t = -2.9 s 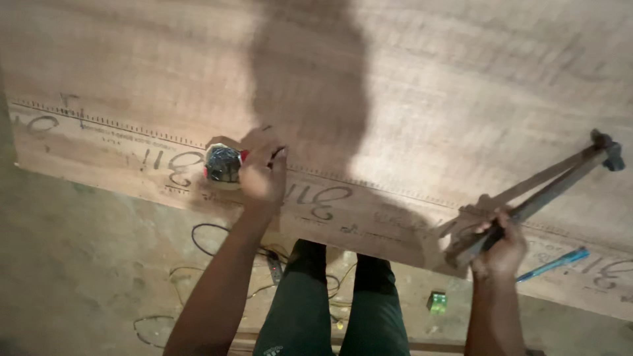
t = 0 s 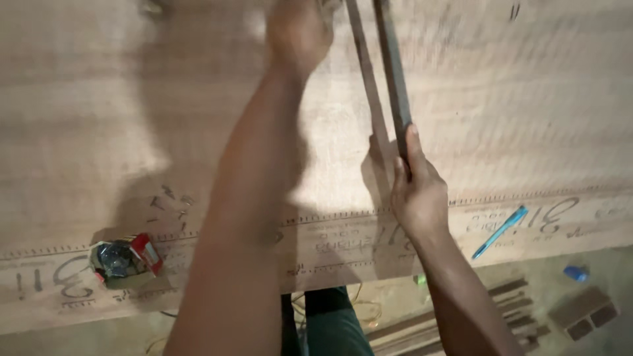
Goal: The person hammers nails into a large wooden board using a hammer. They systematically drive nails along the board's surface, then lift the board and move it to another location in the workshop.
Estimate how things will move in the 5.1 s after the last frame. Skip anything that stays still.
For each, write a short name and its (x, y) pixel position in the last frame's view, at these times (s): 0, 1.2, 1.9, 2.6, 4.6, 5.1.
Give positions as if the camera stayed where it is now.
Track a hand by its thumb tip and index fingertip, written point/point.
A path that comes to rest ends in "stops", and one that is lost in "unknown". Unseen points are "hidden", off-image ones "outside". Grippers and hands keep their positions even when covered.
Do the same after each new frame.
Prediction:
wooden-handled hammer: (396, 79) (389, 69) (381, 82) (387, 101) (412, 147) (392, 143)
left hand: (323, 2)/outside (304, 47)/(304, 24) (304, 49)/(303, 28) (301, 133)/(301, 115) unknown
right hand: (398, 161)/(414, 125) (398, 159)/(413, 126) (392, 166)/(405, 131) (387, 182)/(400, 164) (405, 226)/(425, 205) (389, 220)/(408, 194)

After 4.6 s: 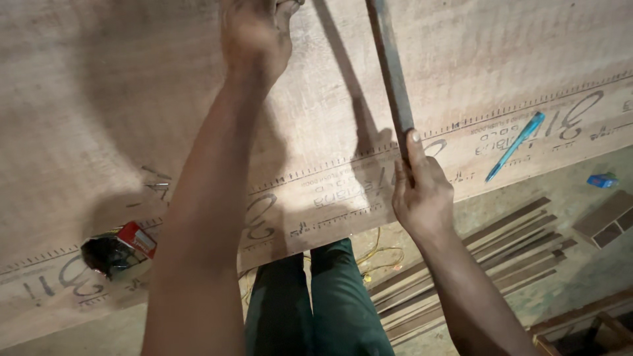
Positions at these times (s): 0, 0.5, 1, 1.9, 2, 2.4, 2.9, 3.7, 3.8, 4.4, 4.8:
wooden-handled hammer: (390, 64) (364, 65) (360, 66) (343, 70) (379, 64) (332, 73) (383, 66) (468, 151) (443, 134) (384, 138) (385, 148)
right hand: (399, 160)/(415, 130) (380, 157)/(394, 121) (375, 157)/(386, 123) (368, 158)/(372, 127) (370, 156)/(373, 128) (350, 162)/(362, 123) (371, 162)/(381, 135) (422, 209)/(438, 189) (422, 210)/(441, 185) (401, 203)/(410, 181) (395, 206)/(407, 186)

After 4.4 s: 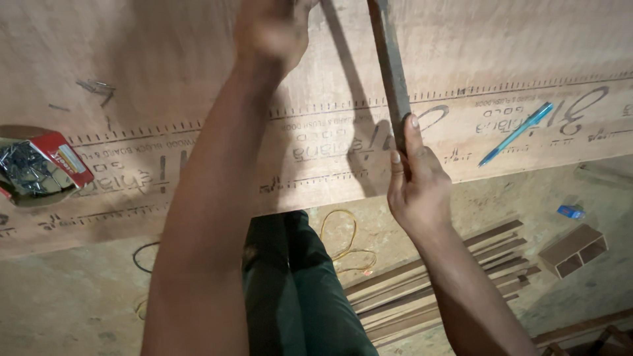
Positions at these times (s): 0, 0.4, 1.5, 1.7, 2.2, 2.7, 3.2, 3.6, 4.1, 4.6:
wooden-handled hammer: (390, 61) (389, 70) (374, 63) (360, 64) (366, 70) (420, 86) (428, 130) (396, 133) (372, 143) (383, 147)
left hand: outside (301, 4)/(301, 0) (110, 117)/(105, 111) (142, 117)/(132, 115) (258, 161)/(260, 143) (308, 108)/(311, 98) (322, 87)/(330, 45) (323, 85)/(326, 40) (314, 83)/(324, 49) (129, 112)/(65, 89)
right hand: (396, 152)/(414, 116) (389, 153)/(410, 119) (380, 153)/(394, 119) (377, 152)/(390, 118) (381, 152)/(394, 120) (401, 172)/(432, 136) (423, 206)/(451, 181) (404, 209)/(423, 184) (386, 210)/(396, 182) (393, 208)/(404, 183)

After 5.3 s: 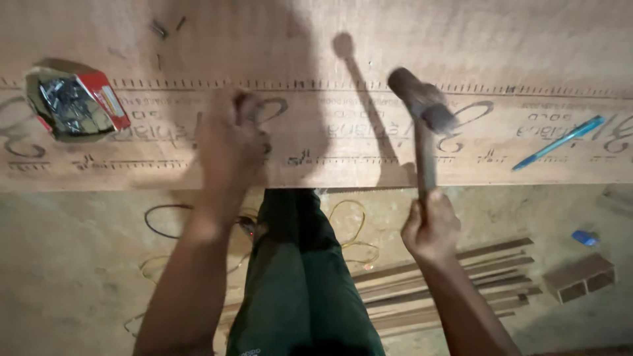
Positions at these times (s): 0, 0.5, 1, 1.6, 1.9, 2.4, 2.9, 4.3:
wooden-handled hammer: (424, 153) (422, 139) (442, 167) (439, 190) (418, 190) (396, 187) (450, 244) (423, 249)
left hand: (254, 105)/(251, 99) (323, 132)/(324, 124) (361, 133)/(376, 100) (361, 134)/(377, 101) (363, 134)/(372, 106) (358, 133)/(372, 110) (343, 129)/(361, 103) (339, 125)/(348, 103)
right hand: (411, 194)/(423, 170) (413, 195)/(427, 172) (436, 230)/(444, 216) (427, 242)/(440, 231) (417, 239)/(436, 220) (402, 241)/(413, 216) (415, 246)/(431, 232) (396, 237)/(404, 216)

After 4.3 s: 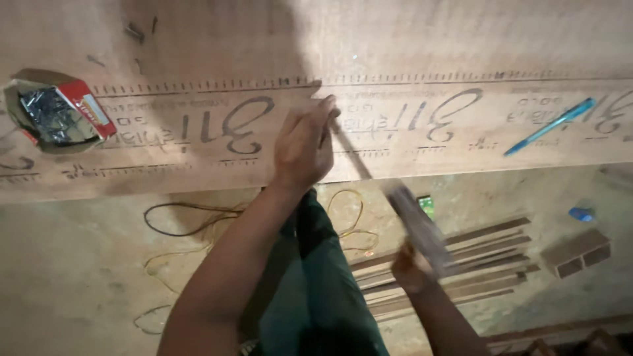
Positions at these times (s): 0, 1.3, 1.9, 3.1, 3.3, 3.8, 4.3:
wooden-handled hammer: (415, 237) (556, 66) (546, 60) (515, 76) (506, 88) (486, 99) (368, 175)
red cardboard box of nails: (61, 115) (61, 115) (61, 115) (61, 115) (35, 117) outside outside
left hand: (324, 121)/(330, 99) outside outside outside outside (182, 115)/(181, 100) (19, 106)/(22, 80)
right hand: (389, 226)/(396, 206) (525, 78)/(524, 83) (506, 77)/(502, 84) (486, 86)/(488, 86) (484, 89)/(482, 91) (475, 95)/(475, 102) (353, 181)/(342, 179)

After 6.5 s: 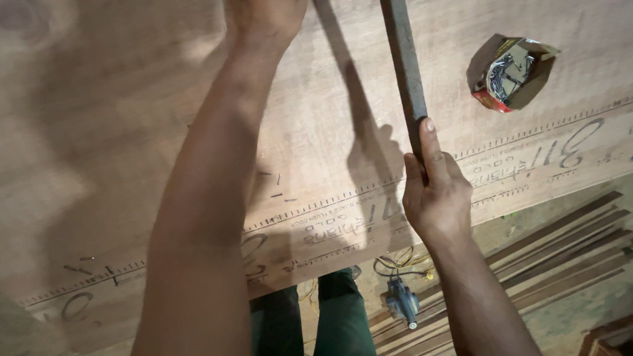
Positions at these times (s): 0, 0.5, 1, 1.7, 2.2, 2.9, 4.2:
wooden-handled hammer: (407, 64) (372, 56) (380, 55) (375, 69) (371, 62) (365, 62) (425, 139)
right hand: (410, 156)/(429, 121) (391, 155)/(403, 116) (388, 153)/(405, 114) (383, 150)/(399, 116) (373, 151)/(382, 121) (383, 152)/(396, 119) (434, 215)/(452, 192)

